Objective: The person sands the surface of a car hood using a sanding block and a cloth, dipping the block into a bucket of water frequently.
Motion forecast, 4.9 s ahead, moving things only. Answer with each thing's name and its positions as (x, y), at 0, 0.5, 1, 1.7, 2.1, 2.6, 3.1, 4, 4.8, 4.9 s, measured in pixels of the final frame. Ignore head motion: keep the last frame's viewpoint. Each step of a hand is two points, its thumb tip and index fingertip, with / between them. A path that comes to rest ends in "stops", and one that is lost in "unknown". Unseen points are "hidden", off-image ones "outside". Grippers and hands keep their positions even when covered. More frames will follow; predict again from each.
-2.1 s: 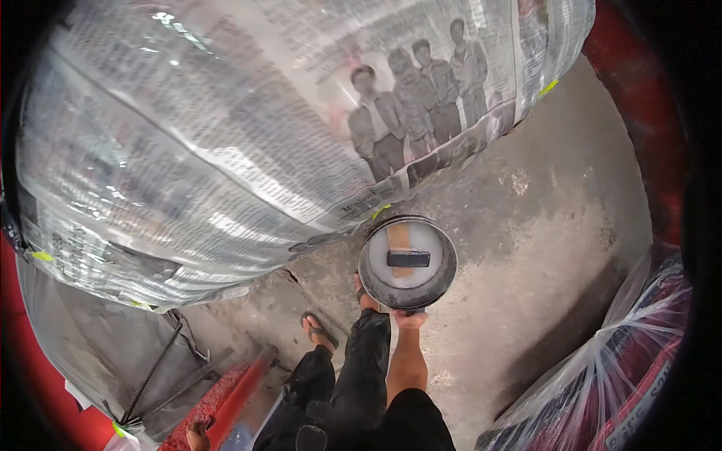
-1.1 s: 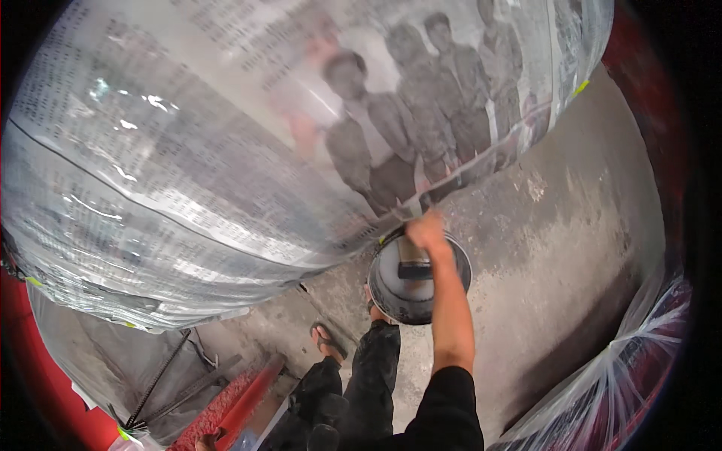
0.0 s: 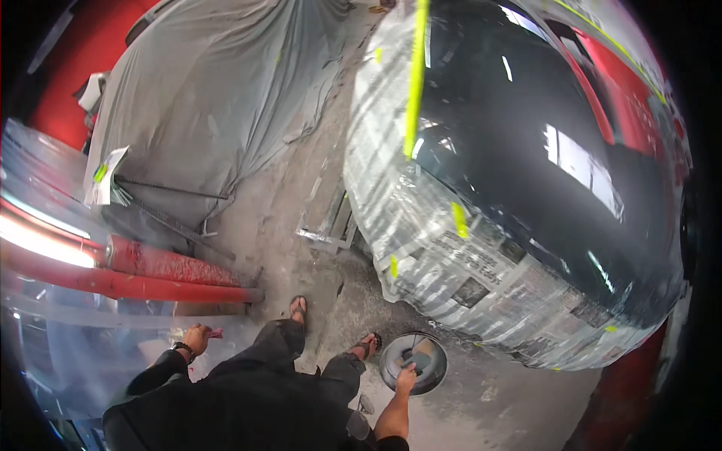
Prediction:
round water bucket: (413, 363) (351, 342) (277, 246) (283, 185) (309, 200) (320, 217) (310, 218) (298, 227) (295, 186) (295, 186)
grey sanding block: (419, 361) (364, 336) (311, 228) (292, 176) (302, 211) (315, 233) (319, 245) (271, 244) (216, 233) (236, 232)
pink cloth: (214, 334) (226, 332) (236, 295) (215, 206) (221, 164) (274, 142) (308, 215) hidden (398, 23) (541, 3)
left hand: (208, 333)/(209, 332) (221, 333)/(224, 335) (232, 297)/(235, 294) (210, 208)/(214, 208) (223, 156)/(229, 159) (279, 137)/(289, 149) (294, 214)/(302, 219) (282, 223)/(286, 227) outside/(409, 16) outside/(549, 17)
right hand: (412, 363)/(405, 371) (358, 338)/(362, 356) (302, 234)/(318, 260) (284, 177)/(294, 206) (288, 212)/(292, 226) (304, 231)/(321, 235) (319, 235)/(326, 253) (267, 241)/(272, 250) (200, 234)/(216, 247) (221, 234)/(230, 250)

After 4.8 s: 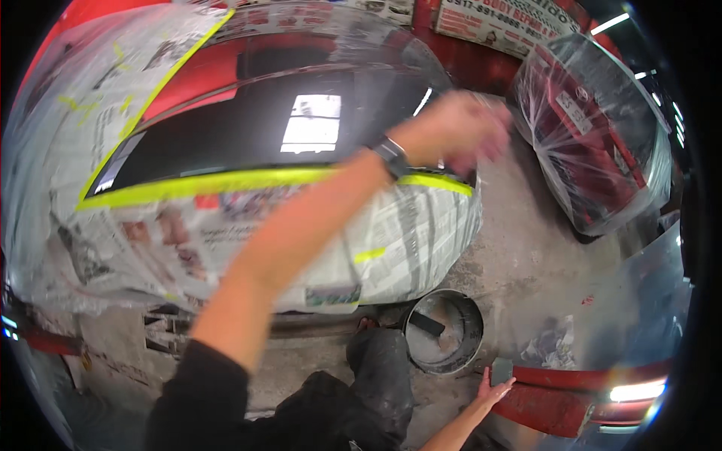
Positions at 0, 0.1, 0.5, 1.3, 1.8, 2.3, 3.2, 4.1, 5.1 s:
grey sanding block: (502, 373) (499, 349) (426, 98) (424, 89) (437, 117) (352, 104) (431, 109) (444, 159) (443, 159)
pink cloth: (479, 144) (390, 45) (303, 62) (336, 51) (325, 53) (348, 74) (322, 64) (306, 63) (307, 63)
left hand: (503, 126)/(503, 125) (387, 54)/(399, 49) (294, 74)/(299, 67) (330, 66)/(337, 55) (317, 66)/(324, 56) (357, 74)/(348, 69) (319, 66)/(319, 55) (305, 65)/(303, 56) (305, 65)/(302, 56)
right hand: (516, 375)/(509, 365) (514, 346)/(509, 344) (409, 109)/(425, 95) (407, 89)/(426, 88) (418, 117)/(437, 117) (330, 109)/(351, 89) (410, 107)/(432, 109) (427, 149)/(449, 165) (426, 157)/(445, 159)

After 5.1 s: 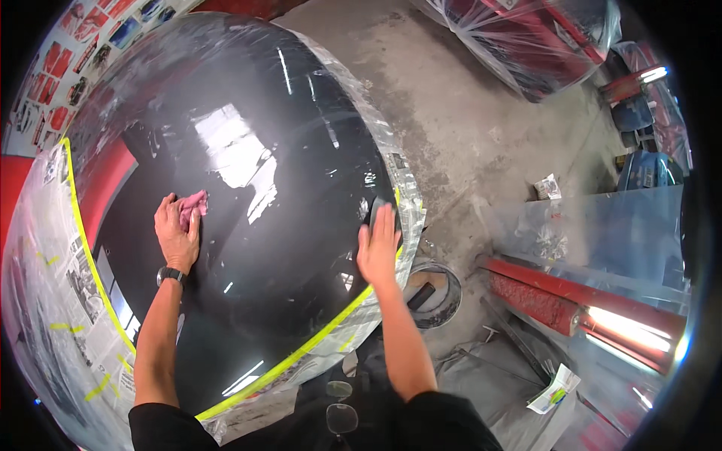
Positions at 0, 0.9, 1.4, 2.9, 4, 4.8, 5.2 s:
grey sanding block: (380, 214) (299, 248) (294, 189) (320, 284) (385, 256) (374, 226) (386, 230)
pink cloth: (193, 205) (196, 203) (204, 198) (199, 193) stops
left hand: (194, 212)/(182, 200) (197, 208)/(184, 197) (206, 202)/(191, 192) (200, 198)/(186, 188) (203, 194)/(186, 183) stops
right hand: (363, 227)/(382, 207) (288, 262)/(300, 228) (277, 214)/(284, 180) (315, 301)/(324, 278) (374, 268)/(388, 250) (355, 239)/(379, 218) (366, 243)/(389, 224)

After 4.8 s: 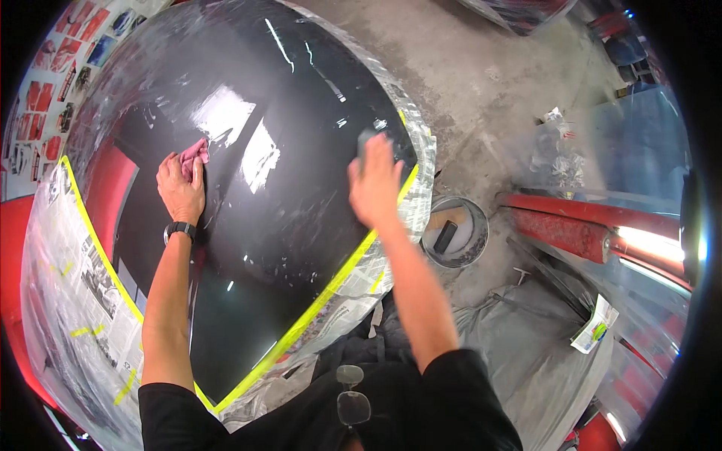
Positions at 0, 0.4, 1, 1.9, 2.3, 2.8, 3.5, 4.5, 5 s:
grey sanding block: (370, 145) (384, 149) (347, 224) (377, 139) (379, 132) (298, 207) (336, 191) (398, 151) (382, 176)
pink cloth: (194, 154) (193, 156) (184, 164) (195, 153) (196, 154) (188, 163) (187, 161) (186, 158) (176, 167)
left hand: (195, 159)/(179, 154) (196, 157)/(179, 152) (187, 165)/(170, 160) (198, 158)/(182, 154) (198, 159)/(181, 154) (190, 166)/(172, 162) (191, 164)/(174, 159) (189, 164)/(172, 159) (181, 172)/(165, 167)
right hand: (354, 163)/(373, 137) (367, 166)/(386, 143) (351, 245)/(354, 217) (371, 162)/(376, 138) (368, 152)/(376, 132) (295, 228)/(298, 194) (331, 214)/(338, 184) (379, 162)/(405, 147) (366, 189)/(387, 170)

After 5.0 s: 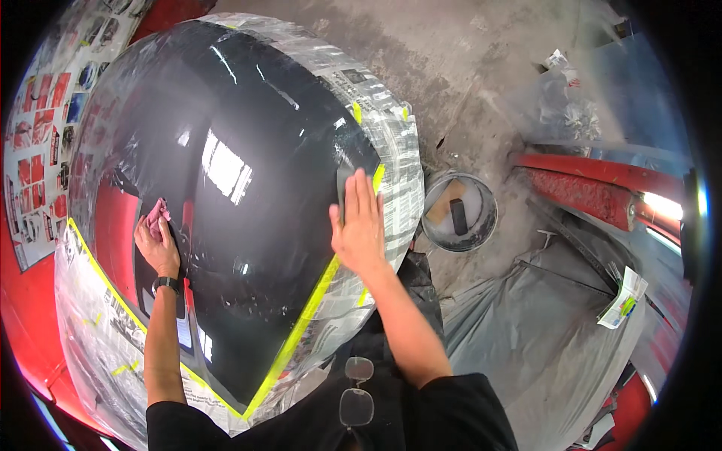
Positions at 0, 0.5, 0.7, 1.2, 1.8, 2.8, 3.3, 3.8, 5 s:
grey sanding block: (349, 186) (344, 124) (358, 146) (331, 97) (331, 194) (337, 157) (356, 160) (348, 126) (370, 169)
right hand: (333, 206)/(354, 178) (329, 141)/(349, 115) (337, 163)/(360, 139) (314, 111)/(335, 91) (330, 212)/(335, 183) (322, 185)/(341, 153) (335, 178)/(359, 156) (333, 145)/(355, 122) (350, 186)/(370, 165)

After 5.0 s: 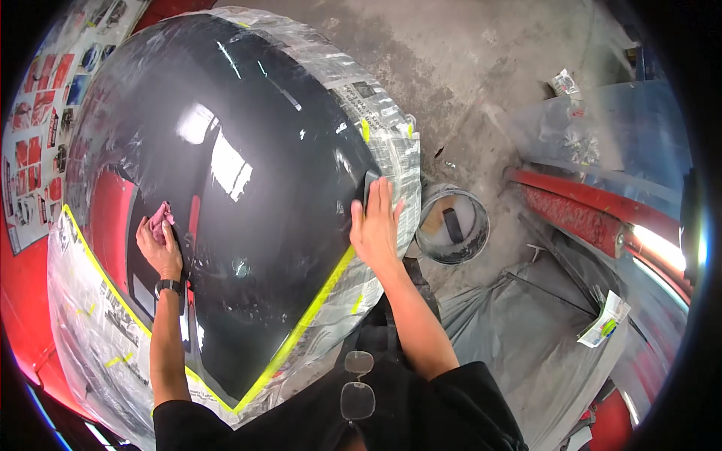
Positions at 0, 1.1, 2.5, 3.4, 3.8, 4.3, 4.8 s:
grey sanding block: (372, 187) (348, 150) (332, 123) (342, 162) (335, 155) (365, 170) (368, 146)
left hand: (163, 221)/(148, 218) (165, 223)/(152, 220) (173, 211)/(158, 208) (166, 218)/(152, 214) (164, 219)/(151, 216) (165, 221)/(151, 218) (168, 213)/(154, 210)
right hand: (353, 203)/(373, 182) (333, 179)/(349, 144) (324, 145)/(332, 118) (324, 180)/(346, 155) (317, 173)/(337, 147) (348, 184)/(370, 167) (350, 158)/(374, 141)

